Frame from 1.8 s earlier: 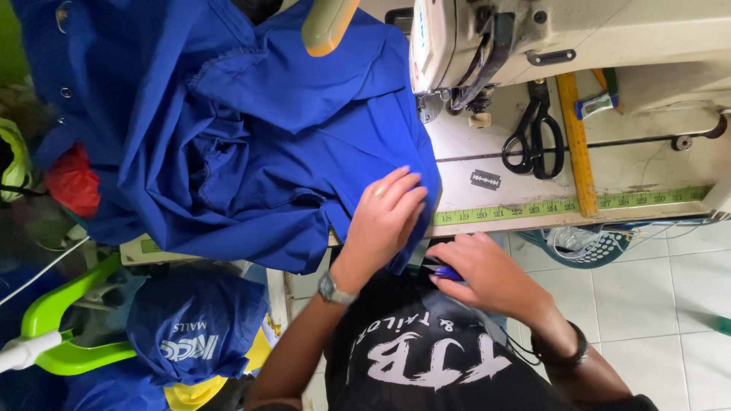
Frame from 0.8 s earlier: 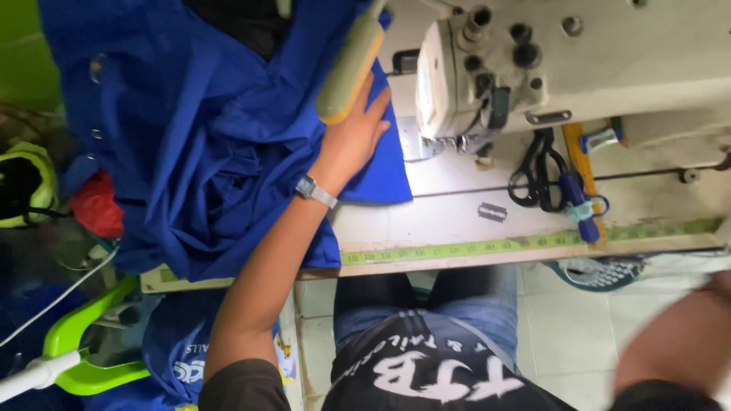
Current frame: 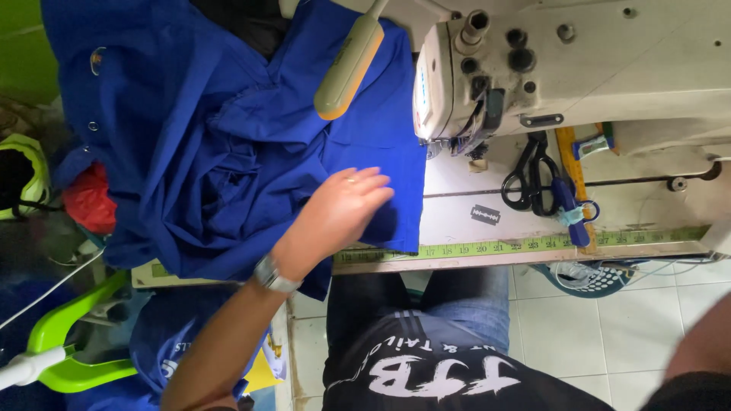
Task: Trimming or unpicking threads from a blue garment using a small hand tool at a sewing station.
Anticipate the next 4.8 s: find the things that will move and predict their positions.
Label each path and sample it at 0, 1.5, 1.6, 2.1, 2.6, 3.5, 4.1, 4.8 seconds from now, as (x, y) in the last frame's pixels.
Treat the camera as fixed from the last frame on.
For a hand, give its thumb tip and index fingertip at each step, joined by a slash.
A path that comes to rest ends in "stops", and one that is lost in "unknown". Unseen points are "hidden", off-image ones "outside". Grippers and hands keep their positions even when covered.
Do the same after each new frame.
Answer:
blue garment: (228, 143) (230, 140) (231, 142) (227, 145) (231, 150) (229, 140) (243, 151) (270, 198)
left hand: (382, 206)/(390, 196) (392, 149)/(384, 113) (390, 148)/(383, 114) (426, 200)/(424, 167) (436, 189)/(427, 160) (445, 177)/(435, 148) (377, 238)/(381, 223) (474, 346)/(488, 309)
right hand: (457, 260)/(461, 235) (419, 197)/(419, 168) (419, 194)/(419, 167) (435, 181)/(427, 167) (448, 165)/(434, 152) (447, 146)/(449, 129) (407, 276)/(418, 251) (461, 323)/(437, 309)

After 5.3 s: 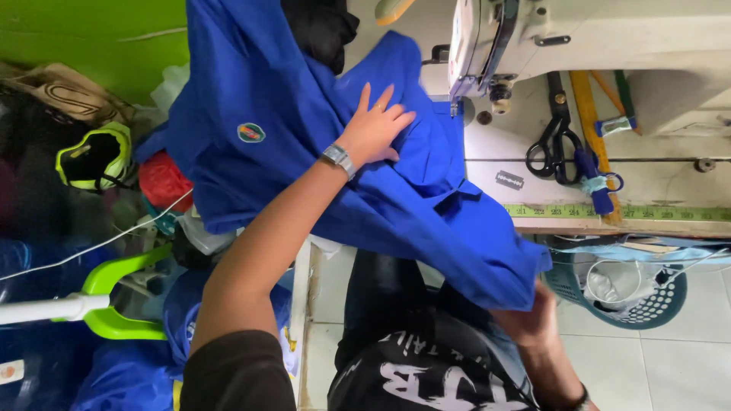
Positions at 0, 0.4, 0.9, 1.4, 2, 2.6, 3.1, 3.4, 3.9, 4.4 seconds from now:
blue garment: (331, 171) (412, 217) (460, 253) (437, 220) (419, 220) (417, 221) (422, 214) (423, 213) (423, 212) (430, 212)
left hand: (394, 148)/(410, 112) (359, 186)/(359, 174) (364, 205)/(369, 190) (376, 146)/(367, 142) (411, 168)/(423, 157) (419, 186)/(434, 163) (420, 190)/(435, 166) (425, 174)/(437, 162) (458, 157)/(457, 165) (454, 170)/(455, 173)
right hand: (533, 284)/(502, 253) (636, 286)/(624, 266) (619, 277)/(653, 256) (462, 295)/(464, 298) (410, 263)/(434, 254) (524, 276)/(521, 278) (450, 171)/(471, 171) (462, 168)/(472, 172) (477, 172)/(483, 156) (477, 172)/(480, 157)

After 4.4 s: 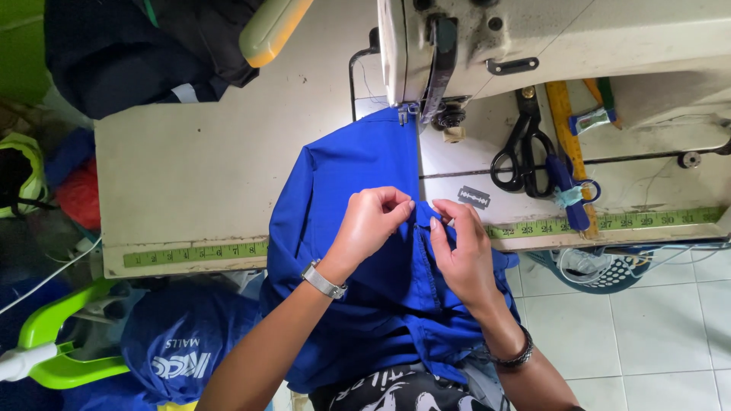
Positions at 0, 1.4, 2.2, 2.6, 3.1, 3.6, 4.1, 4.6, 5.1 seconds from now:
blue garment: (383, 268) (378, 265) (379, 264) (377, 264) (374, 266) (371, 266) (372, 264) (374, 253) (370, 250)
left hand: (408, 206)/(411, 208) (408, 213)/(407, 210) (414, 211)/(412, 206) (417, 213)/(415, 219) (418, 220)/(417, 225) (395, 214)/(398, 208) (375, 206)/(376, 174) (390, 182)/(412, 158) (393, 185)/(418, 157)
right hand: (435, 219)/(436, 200) (433, 197)/(429, 189) (424, 209)/(423, 178) (427, 204)/(425, 178) (428, 213)/(400, 203) (427, 228)/(400, 208) (423, 242)/(399, 219) (425, 238)/(402, 216) (425, 236)/(400, 214)

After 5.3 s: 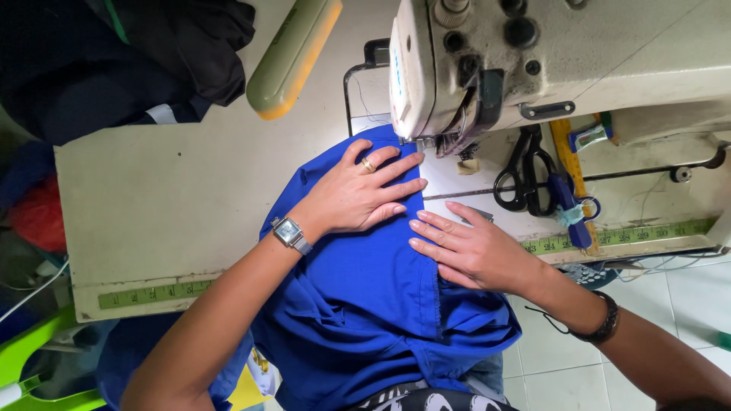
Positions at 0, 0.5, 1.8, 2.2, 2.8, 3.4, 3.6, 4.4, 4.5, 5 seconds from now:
left hand: (404, 208)/(426, 182) (403, 224)/(426, 199) (407, 222)/(430, 195) (405, 209)/(428, 184) (407, 212)/(430, 185) (410, 225)/(421, 212) (409, 224)/(420, 213) (424, 224)/(427, 221) (420, 226)/(423, 222) (398, 239)/(415, 226)
right hand: (436, 266)/(409, 244) (437, 266)/(410, 242) (694, 171)/(701, 153) (669, 176)/(677, 145) (441, 226)/(426, 211) (443, 243)/(422, 229) (444, 252)/(429, 235) (449, 241)/(441, 231) (448, 242)/(442, 233) (439, 271)/(416, 216)

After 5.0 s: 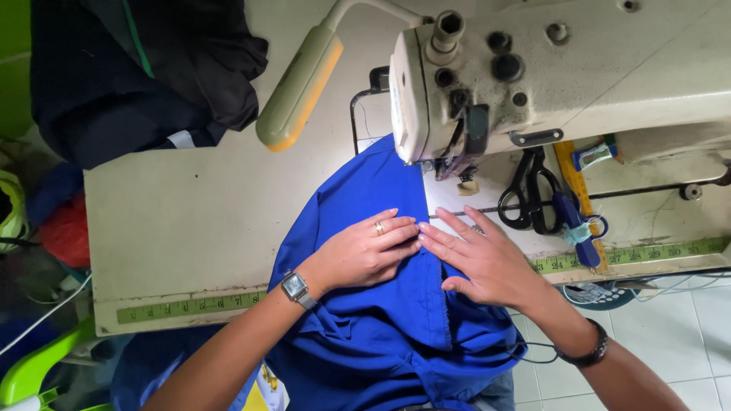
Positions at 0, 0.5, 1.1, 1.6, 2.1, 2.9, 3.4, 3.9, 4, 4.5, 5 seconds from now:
blue garment: (388, 292) (386, 285) (381, 273) (383, 251) (382, 248) (379, 233) (378, 229) (377, 233) (377, 235) (380, 255) (382, 256)
left hand: (402, 257)/(418, 244) (404, 242)/(428, 217) (400, 218)/(422, 202) (393, 202)/(405, 188) (395, 215)/(409, 193) (386, 189)/(402, 173) (383, 182)/(401, 170) (383, 184)/(400, 170) (384, 185)/(399, 171) (406, 211)/(417, 180) (406, 211)/(415, 180)
right hand: (440, 289)/(418, 235) (438, 287)/(419, 245) (436, 260)/(418, 228) (433, 235)/(413, 206) (432, 239)/(412, 211) (432, 215)/(412, 191) (432, 213)/(415, 188) (429, 213)/(413, 187) (428, 212)/(412, 187) (427, 219)/(411, 191) (431, 206)/(419, 176)

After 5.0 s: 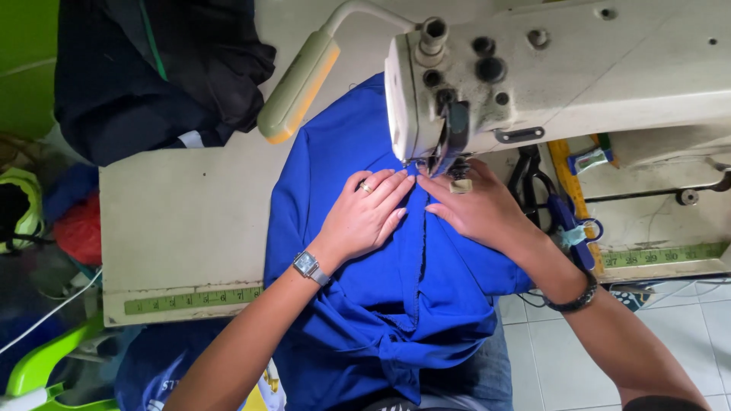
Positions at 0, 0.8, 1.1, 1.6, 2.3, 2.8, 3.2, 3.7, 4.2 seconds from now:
blue garment: (380, 253) (378, 249) (375, 248) (372, 241) (373, 241) (374, 243) (372, 239) (348, 229) (341, 226)
left hand: (404, 209)/(413, 180) (396, 207)/(410, 179) (391, 205)/(407, 179) (387, 204)/(404, 179) (377, 201)/(393, 184) (393, 202)/(406, 181) (390, 198)/(406, 179) (367, 190)/(392, 177) (363, 185)/(391, 173)
right hand: (430, 206)/(418, 176) (432, 193)/(432, 183) (444, 189)/(434, 182) (451, 187)/(422, 183) (453, 193)/(414, 175) (450, 195)/(413, 177) (450, 197)/(415, 176) (423, 206)/(401, 178) (424, 201)/(401, 174)

